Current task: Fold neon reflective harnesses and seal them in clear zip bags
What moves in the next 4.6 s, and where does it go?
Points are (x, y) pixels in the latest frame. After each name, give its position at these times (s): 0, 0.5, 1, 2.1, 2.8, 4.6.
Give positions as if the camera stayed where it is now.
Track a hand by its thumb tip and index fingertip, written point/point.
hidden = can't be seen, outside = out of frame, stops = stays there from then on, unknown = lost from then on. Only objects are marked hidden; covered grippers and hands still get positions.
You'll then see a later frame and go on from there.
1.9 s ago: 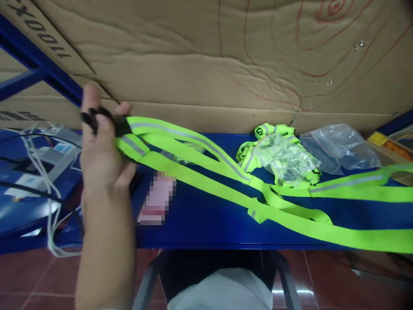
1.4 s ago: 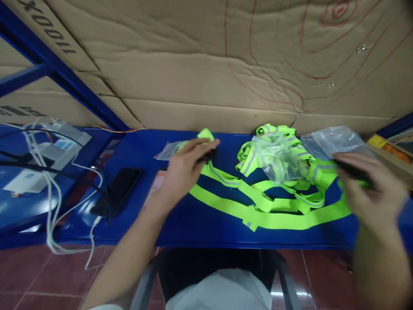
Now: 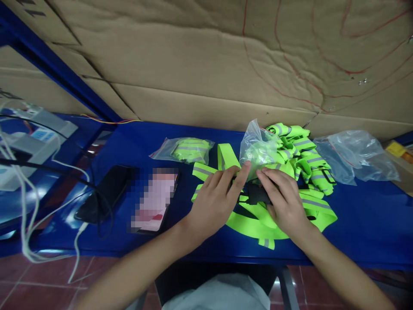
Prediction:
neon reflective harness: (257, 208) (257, 212) (261, 191) (263, 204) (241, 200) (238, 195)
left hand: (232, 185)/(249, 164) (235, 188)/(257, 164) (259, 209)/(253, 159) (253, 202)/(266, 171) (248, 183)/(245, 165) (251, 218)/(244, 209)

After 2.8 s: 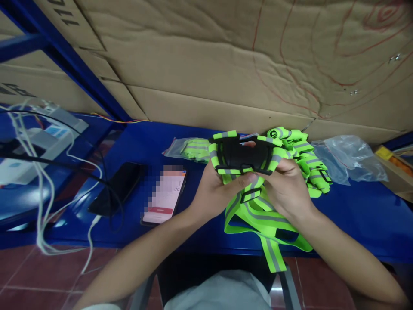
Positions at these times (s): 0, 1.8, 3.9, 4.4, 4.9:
neon reflective harness: (253, 189) (247, 188) (231, 194) (237, 195) (232, 197)
left hand: (260, 175)/(255, 161) (259, 207)/(252, 202) (250, 168)/(249, 157) (250, 168)/(246, 175) (259, 176)/(254, 159)
right hand: (251, 168)/(251, 160) (267, 142)/(263, 132) (240, 151)/(232, 143) (248, 142)/(250, 151) (245, 147)/(239, 137)

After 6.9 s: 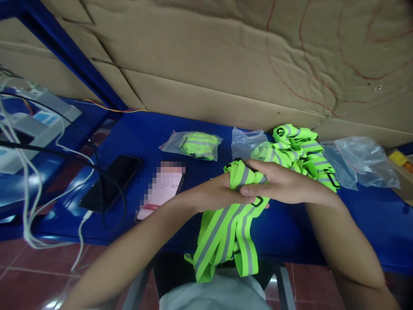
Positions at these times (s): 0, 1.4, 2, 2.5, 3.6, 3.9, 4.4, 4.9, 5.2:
neon reflective harness: (232, 215) (251, 207) (254, 205) (245, 217) (251, 209) (241, 213) (240, 218) (246, 205) (268, 164)
right hand: (241, 196)/(244, 185) (258, 162)/(248, 147) (264, 160)/(252, 142) (249, 169)/(237, 167) (262, 175)/(260, 180) (248, 164)/(243, 157) (234, 195)/(234, 169) (250, 161)/(257, 151) (272, 142)/(283, 141)

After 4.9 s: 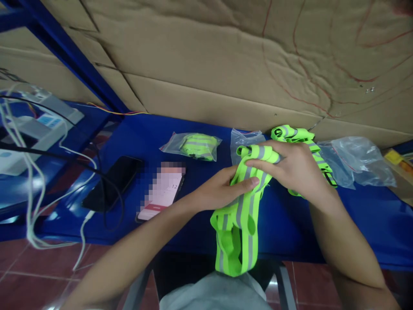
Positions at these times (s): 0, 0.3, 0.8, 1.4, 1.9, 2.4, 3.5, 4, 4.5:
neon reflective harness: (244, 202) (264, 162) (267, 156) (269, 148) (267, 169) (254, 187) (259, 197) (247, 193) (241, 201)
left hand: (261, 180)/(258, 177) (265, 196)/(257, 177) (257, 184)/(248, 164) (260, 199)/(260, 196) (264, 210)/(234, 128) (272, 215)/(269, 197) (276, 224)/(277, 202) (264, 203)/(272, 205) (251, 206)/(248, 200)
right hand: (247, 160)/(255, 150) (268, 142)/(279, 140) (270, 136)/(279, 140) (277, 129)/(284, 128) (273, 172)/(268, 146) (267, 179)/(252, 153) (251, 160)/(246, 155) (242, 162)/(246, 163) (227, 186)/(230, 167)

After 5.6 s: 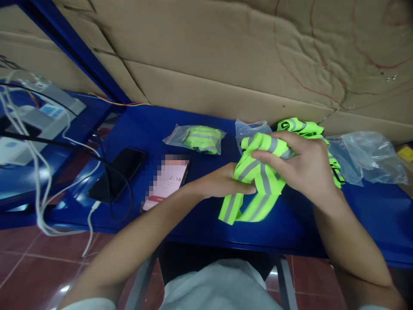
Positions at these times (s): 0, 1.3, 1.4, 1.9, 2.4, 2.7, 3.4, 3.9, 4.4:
neon reflective harness: (259, 174) (255, 169) (251, 168) (246, 165) (248, 169) (254, 167) (268, 154) (265, 137) (255, 142)
left hand: (259, 195)/(261, 183) (266, 188)/(262, 171) (265, 184)/(260, 169) (266, 181)/(256, 170) (265, 189)/(258, 179) (268, 186)/(260, 180) (267, 180)/(255, 157) (246, 155)/(239, 139) (259, 158)/(250, 134)
right hand: (252, 154)/(259, 142) (253, 139)/(256, 142) (252, 138)/(260, 138) (235, 174)/(241, 140) (246, 176)/(239, 143) (252, 167)/(245, 141) (272, 146)/(258, 144) (278, 122)/(264, 120) (256, 147)/(247, 142)

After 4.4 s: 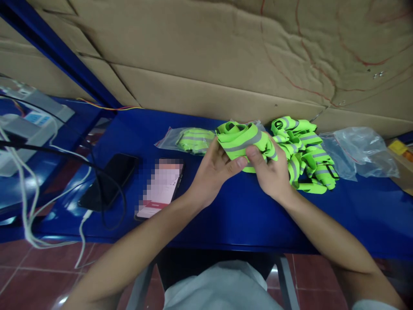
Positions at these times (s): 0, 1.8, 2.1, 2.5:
neon reflective harness: (247, 143) (282, 172) (286, 204) (263, 237)
clear zip bag: hidden (232, 207) (217, 208) (213, 210)
left hand: (250, 160)/(242, 135) (227, 215)/(231, 204) (248, 258)/(240, 204) (237, 240)/(229, 199)
right hand: (248, 149)/(239, 143) (287, 162)/(283, 152) (284, 199)/(265, 183) (253, 238)/(234, 211)

